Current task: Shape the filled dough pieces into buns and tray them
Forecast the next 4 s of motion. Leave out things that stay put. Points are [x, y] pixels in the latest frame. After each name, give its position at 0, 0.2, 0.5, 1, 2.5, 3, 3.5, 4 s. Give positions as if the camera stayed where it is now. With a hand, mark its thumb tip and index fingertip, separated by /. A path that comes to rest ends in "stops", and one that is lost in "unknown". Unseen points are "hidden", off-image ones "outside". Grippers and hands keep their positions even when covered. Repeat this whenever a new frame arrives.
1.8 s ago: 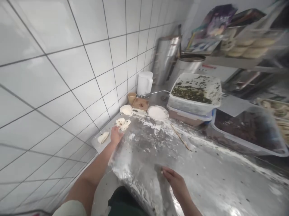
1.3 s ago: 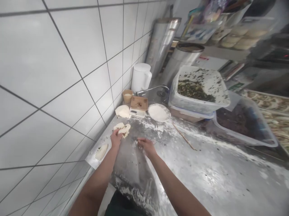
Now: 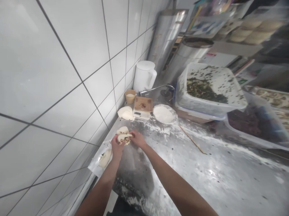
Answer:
herb-filled dough bun: [125, 139] [125, 138] [124, 137] [123, 132] [141, 175] [141, 174] [140, 170] [140, 171]
right hand: [129, 137]/[129, 135] [129, 135]/[128, 132] [129, 141]/[125, 134] [129, 132]/[128, 123] [152, 186]/[149, 185] [149, 173]/[148, 167] [149, 164]/[148, 164] [148, 170]/[142, 165]

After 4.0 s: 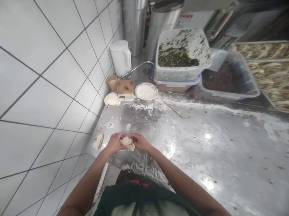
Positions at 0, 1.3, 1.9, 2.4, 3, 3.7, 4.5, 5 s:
herb-filled dough bun: [127, 143] [127, 139] [129, 140] [131, 142] [129, 141] [125, 141] [125, 143] [126, 150]
left hand: [126, 147]/[126, 136] [127, 135]/[124, 136] [126, 136]/[126, 137] [127, 138]/[128, 136] [128, 141]/[127, 133] [110, 117]/[109, 113] [118, 148]/[124, 137] [119, 153]/[118, 147]
right hand: [133, 141]/[128, 138] [130, 137]/[129, 139] [131, 134]/[128, 128] [128, 140]/[129, 139] [114, 102]/[116, 101] unknown

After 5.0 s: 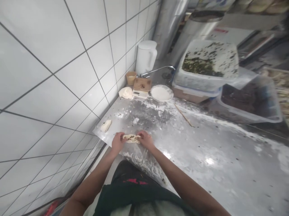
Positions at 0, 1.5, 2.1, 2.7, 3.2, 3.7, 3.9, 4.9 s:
herb-filled dough bun: [131, 139] [132, 139] [133, 134] [145, 128] [152, 131] [175, 143] [195, 158] hidden
left hand: [125, 139]/[124, 134] [128, 143]/[131, 132] [127, 136]/[129, 130] [139, 132]/[140, 126] [152, 139]/[146, 125] [166, 145]/[155, 131] [185, 159]/[178, 140] [256, 155]/[243, 140]
right hand: [138, 137]/[138, 135] [136, 144]/[135, 135] [140, 138]/[137, 133] [148, 129]/[145, 127] [155, 130]/[153, 131] [174, 149]/[168, 145] [192, 161]/[185, 158] outside

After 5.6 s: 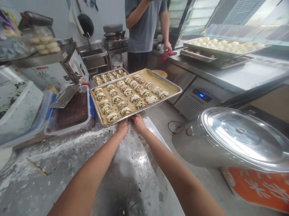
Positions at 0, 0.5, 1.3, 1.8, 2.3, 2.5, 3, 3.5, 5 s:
left hand: [126, 124]/[127, 117] [125, 122]/[125, 120] [51, 212]/[56, 202] outside unknown

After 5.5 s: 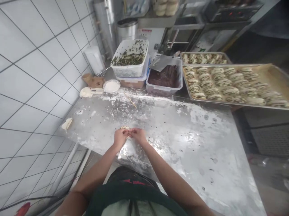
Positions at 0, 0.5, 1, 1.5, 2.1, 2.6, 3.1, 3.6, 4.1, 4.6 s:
herb-filled dough bun: [125, 129] [128, 131] [126, 132] [126, 132] [126, 132] [127, 131] [127, 132] [128, 131] [124, 131] [145, 125]
left hand: [128, 133]/[129, 132] [127, 133]/[125, 128] [117, 142]/[114, 136] [112, 151]/[113, 149] [117, 145]/[117, 145] [127, 134]/[126, 129] [127, 139]/[123, 132] [126, 135]/[124, 128] [124, 134]/[122, 127] [137, 125]/[140, 123]
right hand: [130, 133]/[129, 133] [145, 148]/[141, 144] [137, 142]/[135, 143] [148, 144]/[145, 143] [141, 146]/[139, 147] [130, 133]/[128, 131] [147, 147]/[144, 144] [136, 135]/[134, 135] [125, 131]/[125, 127] [149, 132]/[148, 126]

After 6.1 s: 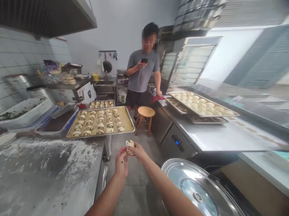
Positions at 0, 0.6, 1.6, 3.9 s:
herb-filled dough bun: [130, 146] [130, 121] [125, 115] hidden
left hand: [128, 152]/[126, 148] [123, 139]/[123, 137] [119, 138]/[118, 137] outside
right hand: [127, 147]/[130, 144] [129, 122]/[130, 120] [128, 117]/[122, 115] unknown

